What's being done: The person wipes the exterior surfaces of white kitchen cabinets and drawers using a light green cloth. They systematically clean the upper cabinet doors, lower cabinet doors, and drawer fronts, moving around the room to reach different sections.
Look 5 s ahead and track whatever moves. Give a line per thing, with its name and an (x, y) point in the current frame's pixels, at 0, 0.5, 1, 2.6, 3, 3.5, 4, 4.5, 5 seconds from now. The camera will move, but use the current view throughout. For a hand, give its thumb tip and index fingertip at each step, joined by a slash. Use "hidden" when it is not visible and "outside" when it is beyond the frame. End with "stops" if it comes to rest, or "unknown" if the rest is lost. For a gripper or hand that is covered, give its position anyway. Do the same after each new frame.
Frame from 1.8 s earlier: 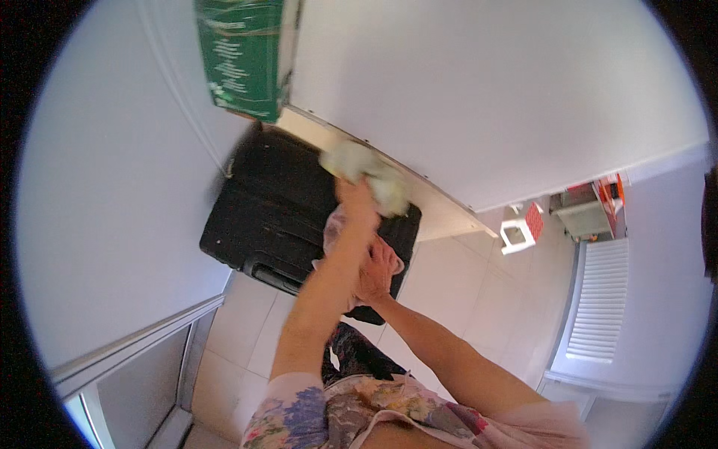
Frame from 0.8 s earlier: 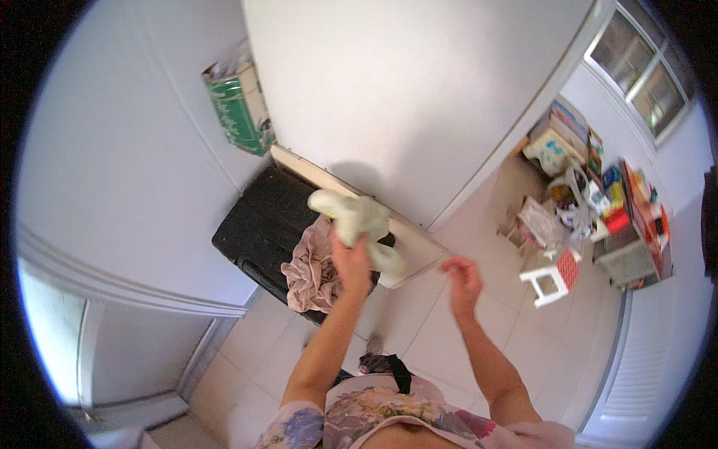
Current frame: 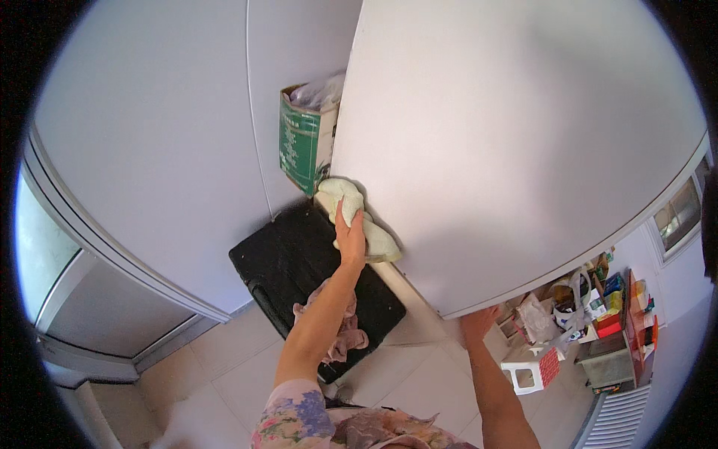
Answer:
light green cloth: (355, 218) (383, 151) (457, 76) outside hidden outside (588, 38) (557, 131) (521, 241)
left hand: (357, 209)/(344, 198) (396, 174)/(377, 118) (468, 113)/(486, 61) unknown

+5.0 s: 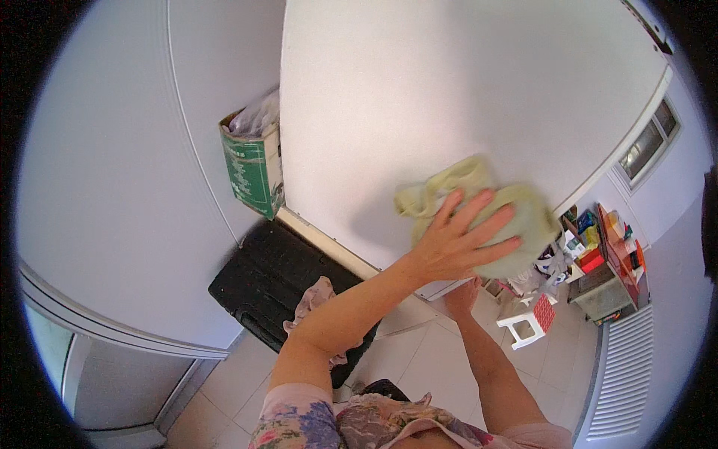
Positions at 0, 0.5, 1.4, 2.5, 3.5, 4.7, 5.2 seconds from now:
light green cloth: (482, 216) (376, 260) (316, 144) (355, 282) (433, 366) (472, 259) (480, 231)
left hand: (485, 251)/(507, 234) (393, 268)/(365, 248) (337, 128)/(303, 102) (353, 280)/(340, 264) (418, 348)/(422, 344) (338, 433)/(335, 434) (334, 422)/(331, 421)
right hand: (448, 284)/(461, 268) (447, 286)/(461, 270) (446, 281)/(461, 267) (451, 283)/(465, 268) (442, 350)/(446, 325) (457, 261)/(461, 247) (467, 223)/(470, 211)

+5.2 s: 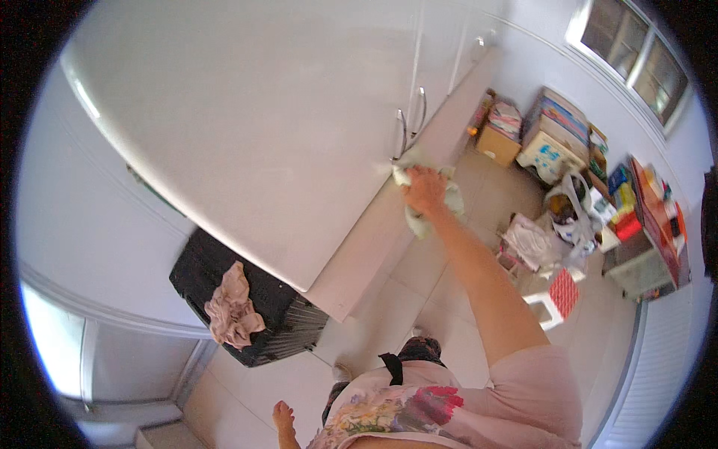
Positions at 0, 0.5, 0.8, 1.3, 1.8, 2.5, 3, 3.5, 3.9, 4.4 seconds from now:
light green cloth: (429, 196) (404, 285) (357, 359) (306, 289) (345, 305) (332, 301) (321, 311) (387, 227) (352, 276) (316, 256)
left hand: (283, 401)/(284, 401) (371, 393)/(358, 383) (354, 367)/(343, 361) (320, 294)/(298, 288) (347, 306)/(342, 306) (338, 304)/(331, 304) (353, 293)/(336, 280) (381, 257)/(368, 238) (306, 284)/(289, 288) (325, 278)/(300, 282)
right hand: (406, 188)/(411, 171) (390, 288)/(374, 272) (356, 359)/(339, 355) (360, 269)/(341, 273) (393, 249)/(381, 245) (368, 266)/(349, 267) (364, 253)/(350, 249) (399, 235)/(383, 207) (378, 256)/(351, 244) (329, 251)/(316, 252)

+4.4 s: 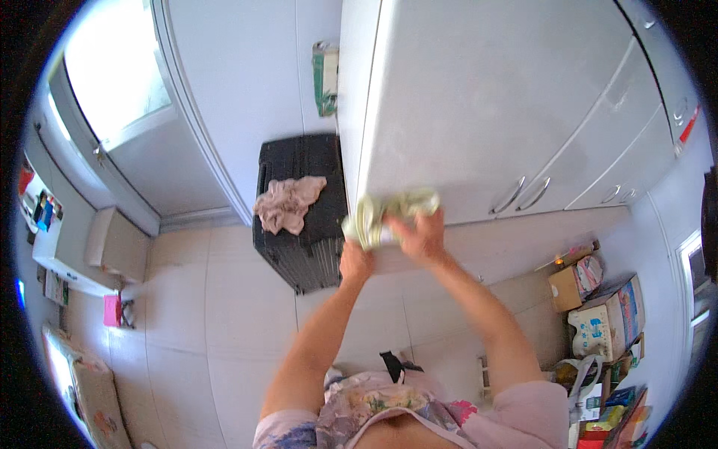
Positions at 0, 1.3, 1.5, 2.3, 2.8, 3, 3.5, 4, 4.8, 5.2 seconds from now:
light green cloth: (388, 216) (430, 46) (538, 73) (431, 162) (529, 202) (529, 166) (574, 195) (612, 45) (643, 96) (539, 128)
left hand: (370, 245)/(351, 231) (350, 237)/(337, 230) (347, 238)/(333, 230) (346, 239)/(332, 230) (344, 235)/(328, 228) (346, 235)/(332, 227) (342, 237)/(329, 230) (330, 239)/(319, 235) (317, 240)/(307, 237) (323, 242)/(313, 237)
right hand: (399, 221)/(391, 212) (433, 90)/(458, 51) (518, 102)/(558, 87) (419, 187)/(455, 172) (523, 217)/(545, 212) (520, 191)/(541, 177) (567, 197)/(570, 196) (603, 64)/(627, 59) (639, 95)/(648, 98) (537, 146)/(550, 136)

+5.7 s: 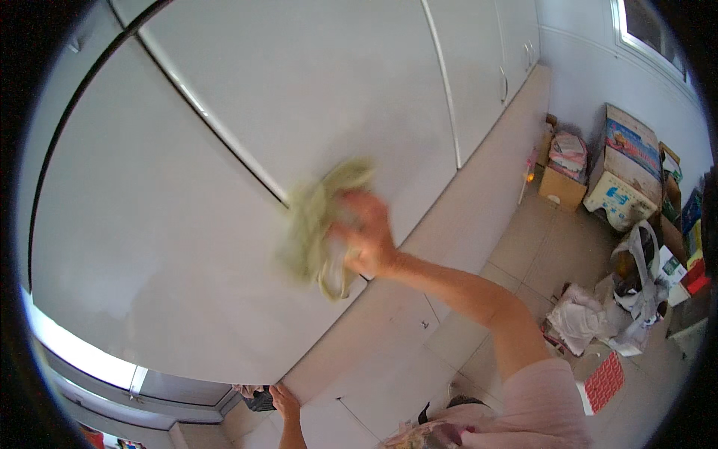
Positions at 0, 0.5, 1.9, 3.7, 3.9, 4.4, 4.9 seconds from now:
light green cloth: (321, 224) (455, 192) (382, 297) (349, 377) (367, 330) (398, 311) (389, 345)
left hand: (280, 382)/(275, 379) (281, 380)/(280, 378) (303, 389)/(291, 378) (326, 359)/(332, 343) (321, 363)/(327, 348) (321, 371)/(325, 353) (357, 346)/(360, 320)
right hand: (344, 233)/(344, 209) (463, 202)/(463, 184) (397, 304)/(392, 288) (333, 380)/(352, 374) (363, 337)/(386, 325) (393, 314)/(411, 306) (386, 345)/(395, 344)

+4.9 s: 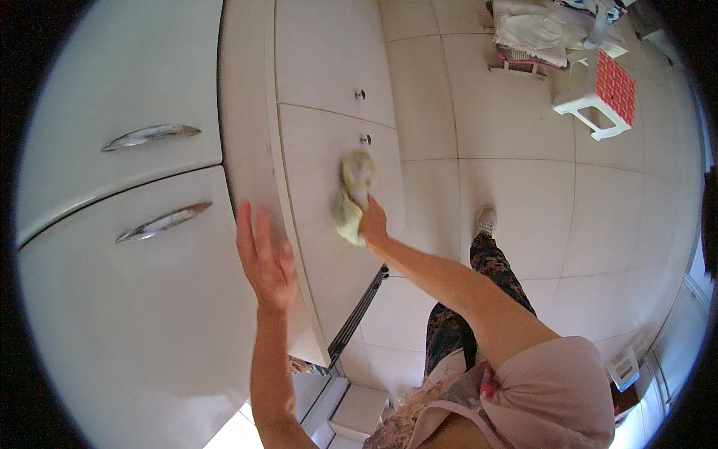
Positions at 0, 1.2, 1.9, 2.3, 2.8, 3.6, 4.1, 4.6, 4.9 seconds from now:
light green cloth: (355, 196) (349, 268) (370, 205) (300, 127) (380, 158) (375, 182) (391, 187) (412, 176) (398, 240)
left hand: (286, 241)/(260, 209) (268, 178)/(253, 144) (282, 173)/(271, 139) (285, 204)/(261, 167) (258, 239)/(212, 201) (248, 222)/(201, 190) (257, 205)/(213, 179) (272, 172)/(233, 146) (274, 187)/(233, 163)
right hand: (351, 200)/(362, 189) (343, 286)/(360, 260) (349, 209)/(366, 187) (310, 157)/(319, 117) (372, 168)/(385, 155) (369, 195)/(386, 179) (383, 193)/(394, 185) (415, 182)/(413, 178) (399, 246)/(397, 244)

